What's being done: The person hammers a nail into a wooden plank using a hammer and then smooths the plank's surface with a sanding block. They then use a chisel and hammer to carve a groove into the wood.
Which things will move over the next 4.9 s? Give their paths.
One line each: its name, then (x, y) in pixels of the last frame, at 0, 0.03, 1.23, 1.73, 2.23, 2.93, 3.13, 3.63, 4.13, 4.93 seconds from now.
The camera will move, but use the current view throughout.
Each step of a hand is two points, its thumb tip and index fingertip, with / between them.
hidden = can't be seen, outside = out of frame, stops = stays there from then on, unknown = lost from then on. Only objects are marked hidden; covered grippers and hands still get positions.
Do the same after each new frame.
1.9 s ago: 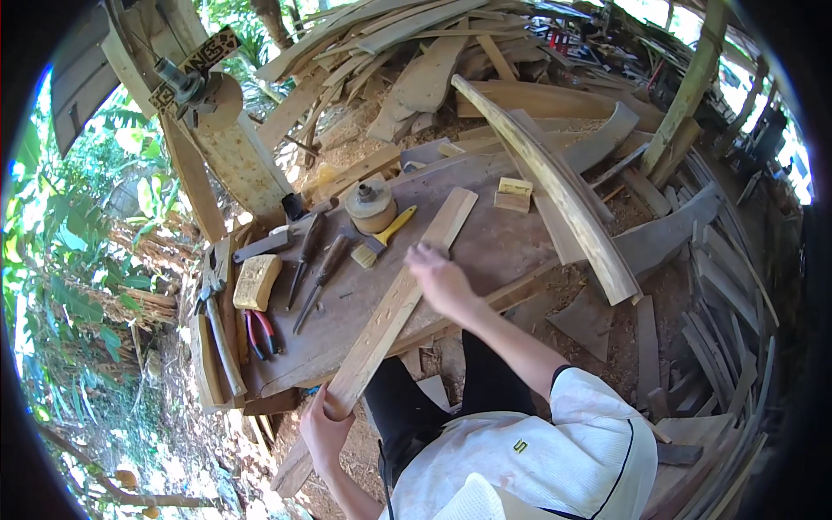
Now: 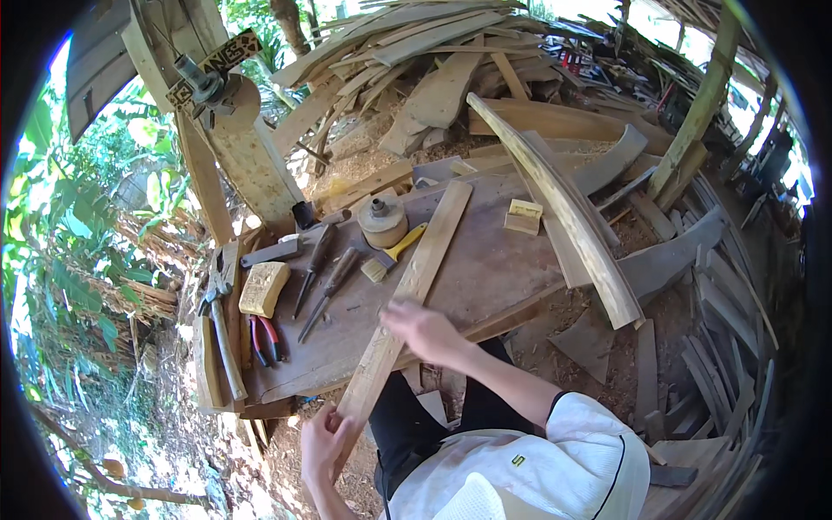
long flat wooden plank: (389, 338) (392, 335) (399, 318) (403, 311) (407, 309) (403, 310) (407, 306) (407, 310) (401, 329) (392, 357)
round sanding disc: (399, 311) (409, 299) (364, 371) (377, 338) (357, 412) (381, 362) (399, 329) (388, 332) (431, 283) (396, 321)
left hand: (355, 420)/(336, 419) (359, 427)/(336, 423) (363, 439)/(336, 434) (368, 435)/(344, 433) (371, 429)/(350, 422) (371, 431)/(344, 427) (368, 437)/(343, 431) (366, 437)/(339, 414) (368, 428)/(343, 406) (359, 435)/(338, 413)
right hand: (396, 342)/(381, 332) (404, 325)/(392, 314) (376, 381)/(358, 369) (379, 371)/(362, 357) (376, 421)/(356, 414) (393, 375)/(376, 363) (401, 350)/(388, 333) (400, 341)/(385, 325) (423, 310)/(411, 295) (407, 329)/(396, 321)

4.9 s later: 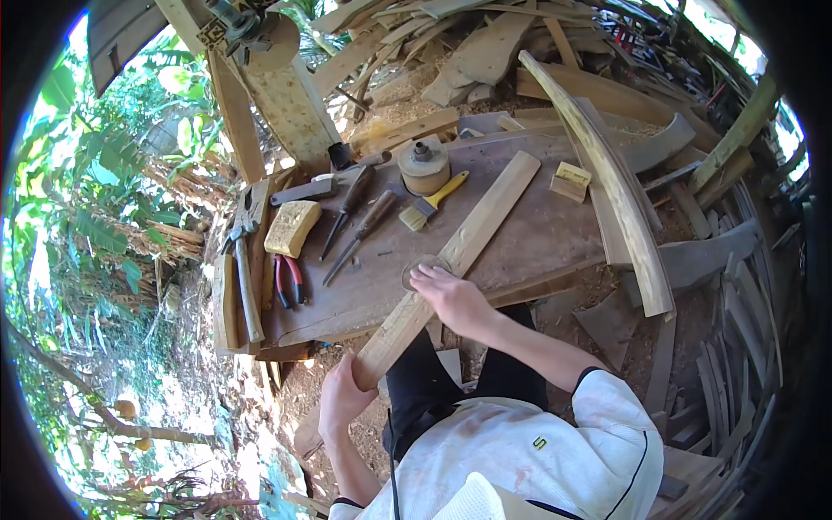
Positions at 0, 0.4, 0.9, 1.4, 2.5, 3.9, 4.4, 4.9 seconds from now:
long flat wooden plank: (416, 311) (404, 323) (406, 323) (408, 321) (410, 313) (406, 286) (405, 278) (401, 279)
round sanding disc: (424, 273) (460, 247) (489, 205) (494, 217) (435, 270) (538, 200) stops
left hand: (373, 389)/(353, 364) (350, 415)/(330, 394) (347, 419)/(324, 392) (352, 417)/(330, 393) (385, 381)/(361, 351) (384, 354)/(349, 336) (375, 351)/(330, 329) (340, 320)/(320, 307)
right hand: (434, 283)/(424, 274) (466, 253)/(459, 248) (497, 210)/(491, 205) (487, 233)/(480, 222) (449, 281)/(438, 267) (526, 219)/(530, 204) stops

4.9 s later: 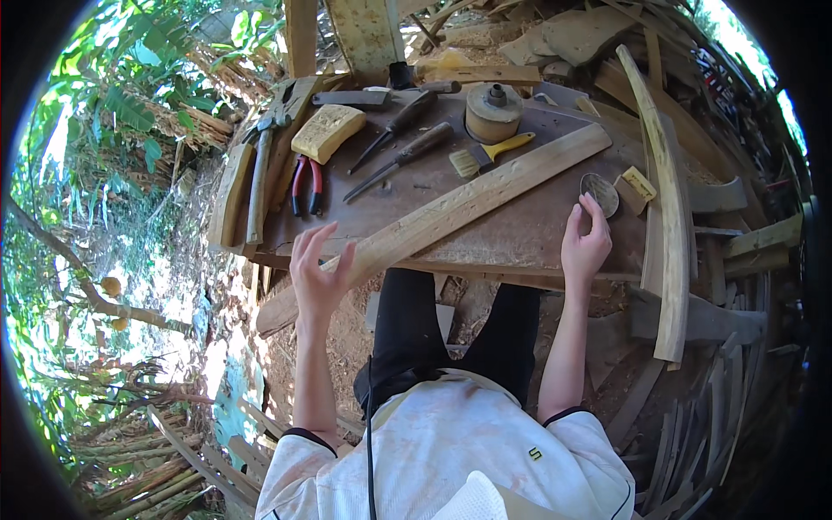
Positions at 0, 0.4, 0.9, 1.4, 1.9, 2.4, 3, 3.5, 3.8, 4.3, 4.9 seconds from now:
chisel with light brown wooden handle: (399, 160) (399, 160) (392, 175) (244, 229) (240, 232) (241, 210) (433, 342) (488, 268) (474, 245) (397, 252) (360, 260)
claw hammer: (259, 175) (259, 175) (259, 175) (259, 175) (264, 161) (263, 125) (555, 282) (604, 239) (594, 235) stops
left hand: (352, 244)/(334, 223) (431, 153)/(417, 130) (420, 172)/(422, 146) (283, 212)/(254, 213) (265, 207)/(248, 209) (263, 204)/(248, 220) (445, 347)/(451, 315) (509, 290)/(521, 282) (499, 262)/(512, 252) (449, 259)/(449, 216) (381, 262)/(405, 228)
right hand: (579, 207)/(586, 194) (577, 205)/(585, 192) (576, 207)/(582, 194) (576, 205)/(585, 190) (575, 205)/(581, 195) (577, 205)/(585, 193) (518, 279)/(492, 250) (616, 207)/(595, 205) (595, 208)/(581, 208) (590, 207)/(578, 207) (585, 209)/(572, 207)

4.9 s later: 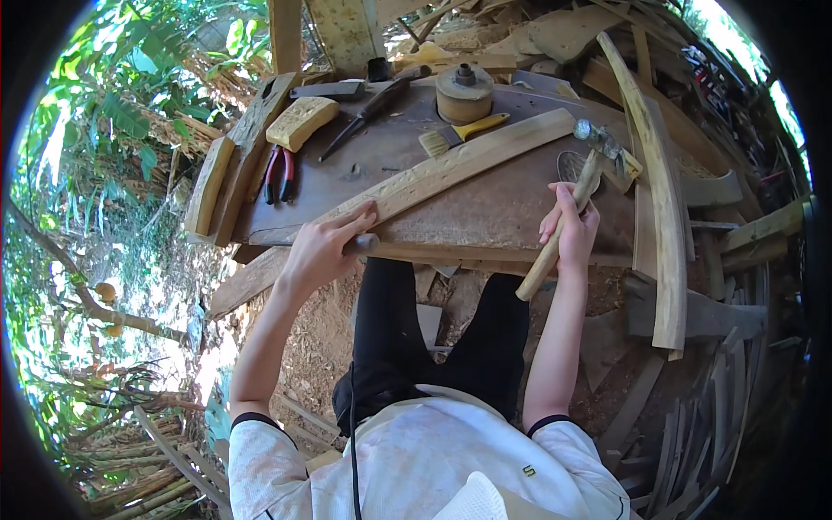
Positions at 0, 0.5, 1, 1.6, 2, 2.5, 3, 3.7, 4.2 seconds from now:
long flat wooden plank: (385, 200) (402, 202) stops
chisel with light brown wooden handle: (325, 243) (426, 250) (464, 238) (511, 209) (513, 211) (514, 210) (516, 206) stops
claw hammer: (572, 211) (571, 209) (573, 208) (579, 201) (582, 199) (587, 196) (592, 201) (558, 353) (548, 349)
left hand: (352, 250)/(375, 214) (457, 284)/(462, 272) (507, 299)/(520, 270) (532, 287)/(539, 247) (538, 287)/(533, 242) (551, 256)/(533, 237) (545, 246)/(539, 231) (540, 241)/(536, 228) (537, 241)/(535, 229)
right hand: (564, 185)/(551, 186) (563, 184)/(551, 187) (564, 184)/(552, 187) (575, 186)/(558, 187) (580, 187)/(562, 188) (586, 186)/(565, 187) (591, 201)/(579, 187) (566, 394)/(556, 338) (554, 396)/(542, 344)

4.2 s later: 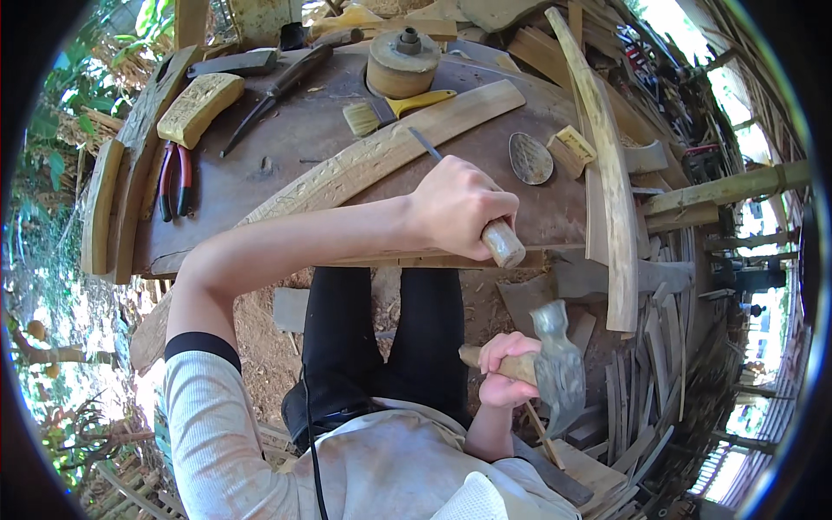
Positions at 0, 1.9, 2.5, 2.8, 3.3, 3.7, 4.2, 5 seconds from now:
chisel with light brown wooden handle: (463, 195) (466, 210) (460, 205) (454, 203) (455, 189) (449, 177) (448, 184) (445, 187)
claw hammer: (526, 368) (397, 120) (599, 141) (583, 287) (533, 359) (517, 327) (502, 333) (511, 373)
yellow-handled paintbrush: (393, 109) (391, 104) (566, 149) (547, 166) stops
left hand: (492, 239)/(491, 227) (481, 255)/(503, 239) (483, 255)/(483, 242) (483, 254)/(484, 243) (501, 213)/(477, 211) (496, 209)/(476, 202) (488, 226)/(475, 213) (487, 229)/(475, 217)
right hand: (534, 407)/(507, 351) (372, 117)/(380, 103) (576, 124)/(592, 124) (581, 266)/(566, 264) (537, 381)/(513, 335) (499, 347)/(500, 315) (492, 355)/(485, 311) (520, 420)/(510, 358)

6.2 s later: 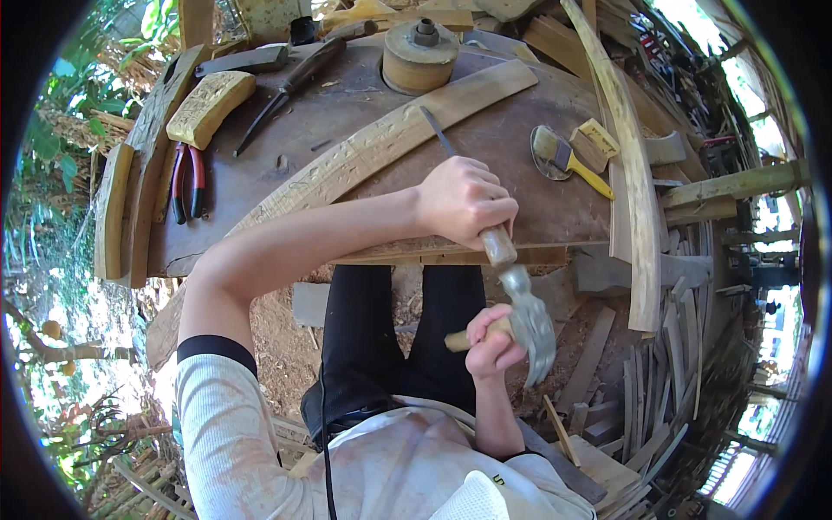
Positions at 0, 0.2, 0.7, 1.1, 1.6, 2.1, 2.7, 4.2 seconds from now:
claw hammer: (504, 328) (501, 328) (510, 345) (505, 329) (496, 345) (497, 332) (490, 327) (502, 350)
left hand: (499, 238)/(496, 225) (500, 237)/(497, 224) (500, 237)/(499, 221) (495, 230)/(498, 217) (491, 237)/(497, 221) (492, 236)/(494, 221) (490, 236)/(490, 223) (481, 242)/(484, 228)
right hand: (500, 337)/(489, 321) (505, 346)/(488, 322) (508, 342)/(493, 326) (524, 339)/(496, 315) (532, 343)/(499, 319) (541, 329)/(504, 318) (517, 329)/(481, 311) (504, 371)/(478, 333)

